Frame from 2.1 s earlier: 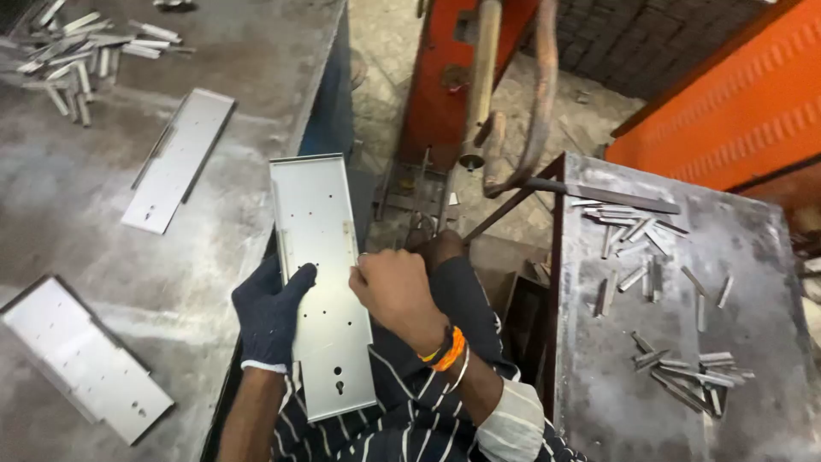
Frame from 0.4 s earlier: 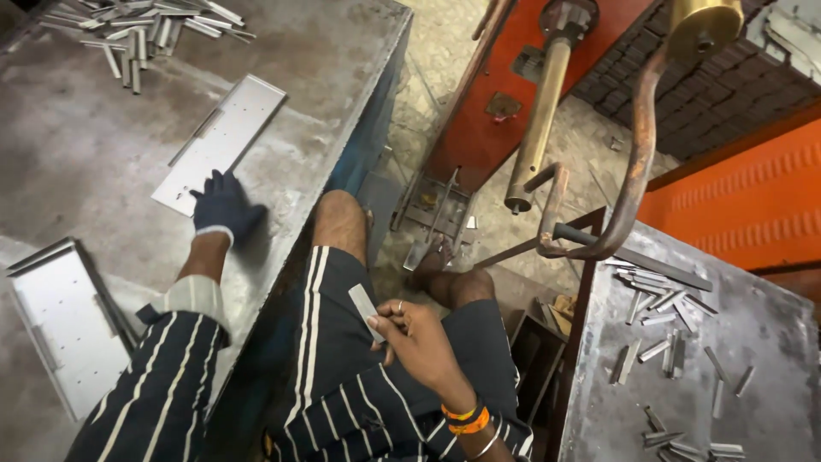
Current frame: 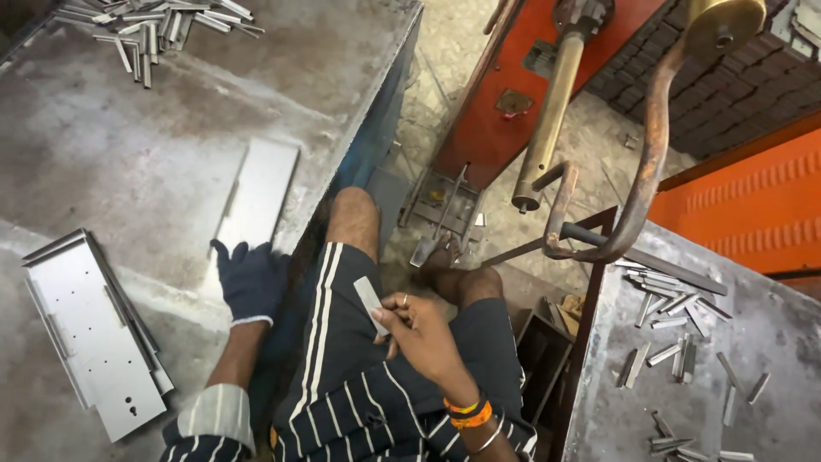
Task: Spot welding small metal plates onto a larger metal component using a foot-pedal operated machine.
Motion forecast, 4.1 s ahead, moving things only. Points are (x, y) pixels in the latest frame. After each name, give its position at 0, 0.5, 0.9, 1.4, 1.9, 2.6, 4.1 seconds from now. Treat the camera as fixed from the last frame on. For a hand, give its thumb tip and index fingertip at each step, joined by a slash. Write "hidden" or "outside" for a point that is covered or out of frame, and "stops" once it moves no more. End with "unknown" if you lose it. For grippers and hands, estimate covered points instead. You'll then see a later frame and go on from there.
perforated metal panel: (254, 212) (281, 234) (363, 224) (467, 312) (461, 315) (476, 299) (518, 298)
flat grey metal bar: (371, 304) (376, 296) (434, 270) (583, 312) (548, 315) (489, 320) (558, 309)
small metal strip: (638, 364) (638, 364) (638, 364) (638, 364) (627, 353) (504, 303) (585, 280)
left hand: (286, 256)/(269, 250) (304, 246)/(244, 203) (365, 223)/(363, 202) (467, 275)/(466, 274) (450, 262)/(456, 278) (465, 295)/(466, 290) (509, 287)/(508, 261)
right hand: (378, 312)/(374, 316) (382, 302)/(380, 309) (439, 271)/(431, 272) (566, 312)/(575, 311) (610, 355)/(625, 363) (487, 326)/(497, 316) (551, 294)/(561, 308)

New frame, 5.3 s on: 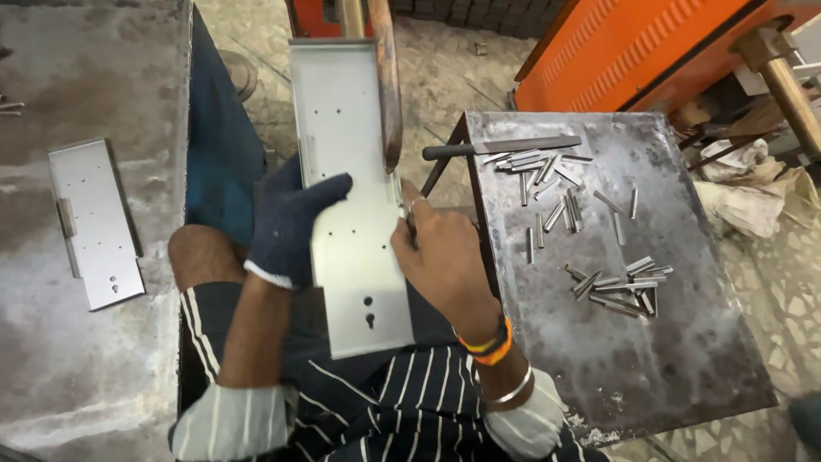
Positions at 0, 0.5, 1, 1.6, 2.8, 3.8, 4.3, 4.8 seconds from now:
perforated metal panel: (351, 199) (345, 192) (347, 186) (347, 190) (72, 414) outside stops
perforated metal panel: (96, 225) (96, 225) (96, 225) (96, 225) (96, 225) (81, 245) (126, 311) (71, 288)
flat grey metal bar: (410, 228) (407, 224) (408, 219) (410, 221) (189, 351) (154, 340) (152, 338) (209, 255)
left hand: (346, 181)/(347, 161) (346, 169)/(348, 137) (346, 177)/(350, 149) (347, 171)/(346, 148) (70, 404)/(59, 406) (163, 305)/(131, 295) (160, 327)/(97, 321) (129, 321)/(43, 304)
right hand: (399, 223)/(407, 182) (396, 216)/(398, 177) (399, 213)/(400, 171) (398, 214)/(401, 183) (192, 351)/(192, 351) (156, 338)/(148, 343) (154, 336)/(145, 343) (212, 254)/(206, 261)

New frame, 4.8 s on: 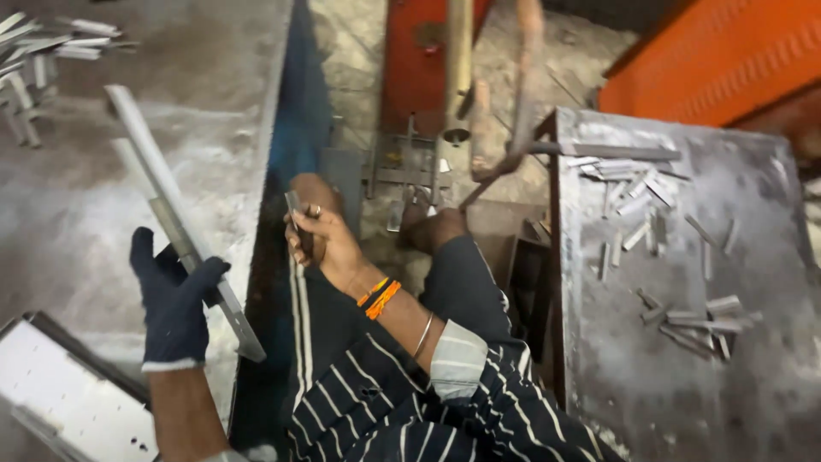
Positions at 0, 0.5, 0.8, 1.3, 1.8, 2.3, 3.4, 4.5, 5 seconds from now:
perforated metal panel: (180, 225) (355, 242) (406, 276) (412, 270) (408, 238) (408, 236) (436, 241) (457, 224) (454, 167)
flat grey metal bar: (296, 216) (439, 228) (555, 246) (504, 252) (432, 260) (442, 248) (487, 244) (500, 219) (501, 210)
small metal strip: (604, 262) (604, 262) (604, 262) (563, 256) (508, 248) (431, 237) (489, 209) (500, 184) (505, 178)
left hand: (219, 264)/(149, 235) (340, 225)/(343, 221) (392, 234)/(399, 236) (397, 238)/(402, 236) (406, 248)/(408, 246) (416, 251)/(416, 249) (431, 253)/(427, 231) (450, 211)/(445, 187) (444, 149)/(442, 126)
right hand: (299, 215)/(292, 221) (435, 236)/(432, 241) (539, 242)/(545, 256) (551, 250)/(561, 263) (422, 262)/(433, 255) (437, 245)/(446, 246) (478, 236)/(489, 206) (488, 208)/(505, 222) (495, 206)/(505, 162)

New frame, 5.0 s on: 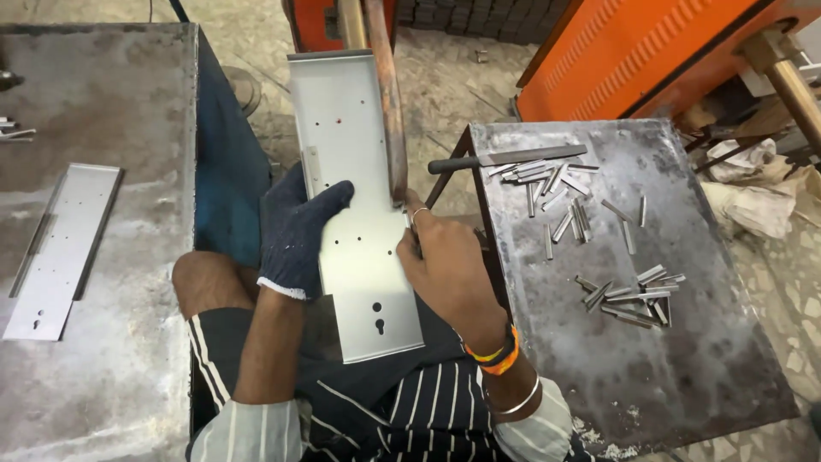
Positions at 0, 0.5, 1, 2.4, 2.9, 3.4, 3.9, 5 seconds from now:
perforated metal panel: (355, 208) (361, 223) (326, 272) hidden outside outside hidden hidden
perforated metal panel: (64, 252) (64, 252) (64, 252) (50, 252) (136, 355) (118, 329) (310, 319) hidden
flat grey metal bar: (416, 239) (398, 250) (382, 261) (198, 344) (194, 346) (232, 314) hidden hidden
small metal strip: (405, 212) (408, 219) (368, 229) hidden hidden hidden hidden hidden
bunch of small metal strips: (529, 172) (529, 172) (529, 172) (529, 172) (529, 172) (529, 172) (529, 172) (559, 229)
left hand: (346, 189)/(342, 166) (355, 210)/(350, 182) (319, 271)/(309, 243) (147, 278)/(84, 259) (170, 341)/(102, 337) (144, 316)/(72, 304) (289, 290)/(293, 280) unknown
right hand: (408, 236)/(410, 191) (409, 257)/(418, 236) (361, 253)/(392, 266) (202, 348)/(199, 350) (197, 349)/(193, 352) (237, 321)/(229, 321) (430, 271)/(429, 269) (554, 251)/(546, 225)

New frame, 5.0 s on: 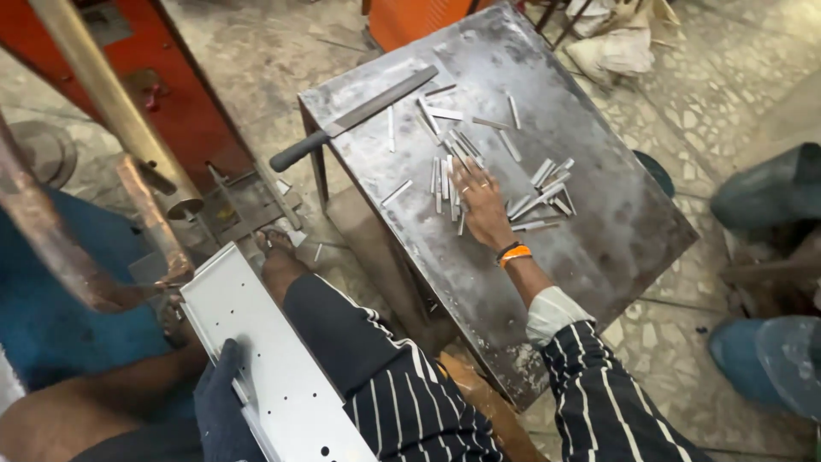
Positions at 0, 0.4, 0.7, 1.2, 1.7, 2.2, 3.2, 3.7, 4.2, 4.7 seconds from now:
perforated metal panel: hidden hidden (262, 371) (277, 380) (305, 346) (263, 362) (196, 404) (194, 390) (199, 378) (184, 352)
flat grey metal bar: hidden hidden hidden hidden (340, 279) (287, 331) (283, 332) (286, 308) (284, 294) (296, 310)
small metal strip: (396, 193) (396, 193) (396, 193) (403, 196) (316, 276) (288, 349) (263, 302) (265, 269) stops
bunch of small metal strips: (452, 177) (455, 187) (459, 202) (471, 210) stops
right hand: (460, 198)/(441, 175) (443, 204)/(441, 175) (451, 223)/(439, 198) (426, 207)/(413, 188) (329, 288)/(339, 272) (278, 353)/(277, 326) (269, 336)/(259, 308) (265, 309)/(253, 271) (264, 299)/(292, 299) (274, 312)/(260, 264)

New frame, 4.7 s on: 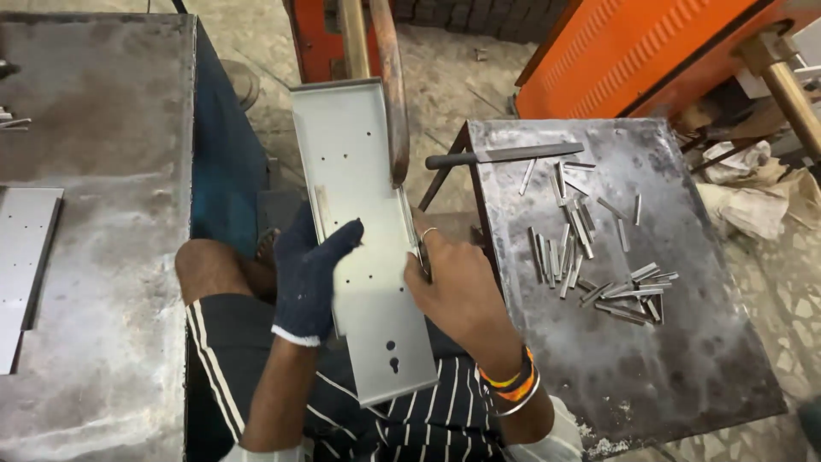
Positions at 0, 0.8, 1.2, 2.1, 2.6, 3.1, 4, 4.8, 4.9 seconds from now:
perforated metal panel: (364, 241) (359, 211) (373, 231) (108, 418) outside stops
perforated metal panel: (23, 276) (23, 276) (23, 276) (23, 276) (23, 276) (23, 276) outside outside outside
flat grey metal bar: (423, 259) (418, 245) (430, 265) (213, 386) (193, 394) (213, 370) (213, 365) (164, 329) (158, 322)
left hand: (357, 225)/(349, 202) (351, 195)/(350, 175) (360, 224)/(358, 202) (104, 410)/(94, 407) outside (105, 294)/(38, 276) (169, 322)/(60, 330) (87, 342)/(78, 354) (86, 347)/(75, 358)
right hand: (407, 253)/(413, 211) (409, 235)/(411, 196) (421, 259)/(426, 233) (221, 397)/(238, 387) (205, 402)/(218, 399) (213, 370)/(219, 376) (212, 363)/(218, 367) (157, 343)/(160, 333) (147, 343)/(161, 326)

